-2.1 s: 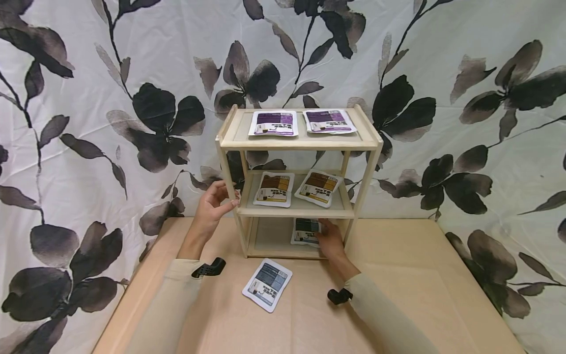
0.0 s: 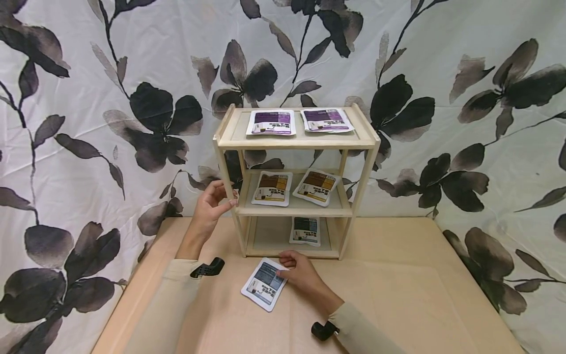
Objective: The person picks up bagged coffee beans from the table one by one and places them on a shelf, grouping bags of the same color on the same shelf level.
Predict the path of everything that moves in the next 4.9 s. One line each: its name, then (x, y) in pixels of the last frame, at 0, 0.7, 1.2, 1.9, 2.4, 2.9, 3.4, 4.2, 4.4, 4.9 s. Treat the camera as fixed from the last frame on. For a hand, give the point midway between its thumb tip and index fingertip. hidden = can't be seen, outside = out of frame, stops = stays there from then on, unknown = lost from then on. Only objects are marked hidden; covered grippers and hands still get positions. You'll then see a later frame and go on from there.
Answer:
blue and white coffee bag: (265, 284) (264, 287) (267, 284) (269, 279) (270, 276) (275, 275) (274, 265) (275, 241) (275, 237) (274, 232)
right hand: (284, 266) (274, 276) (277, 273) (279, 273) (279, 267) (283, 264) (286, 256) (289, 233) (289, 229) (288, 222)

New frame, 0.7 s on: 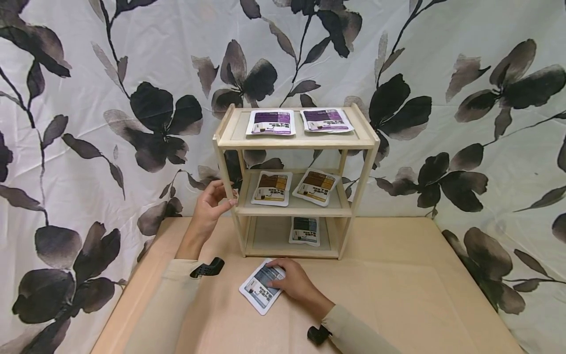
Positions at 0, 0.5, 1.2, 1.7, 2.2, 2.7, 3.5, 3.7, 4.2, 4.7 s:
blue and white coffee bag: (264, 286) (267, 283) (269, 278) (270, 276) (274, 274) (274, 265) (275, 240) (274, 237) (274, 232) (272, 230)
right hand: (273, 276) (277, 273) (278, 272) (278, 267) (283, 263) (286, 255) (288, 232) (288, 229) (288, 222) (288, 220)

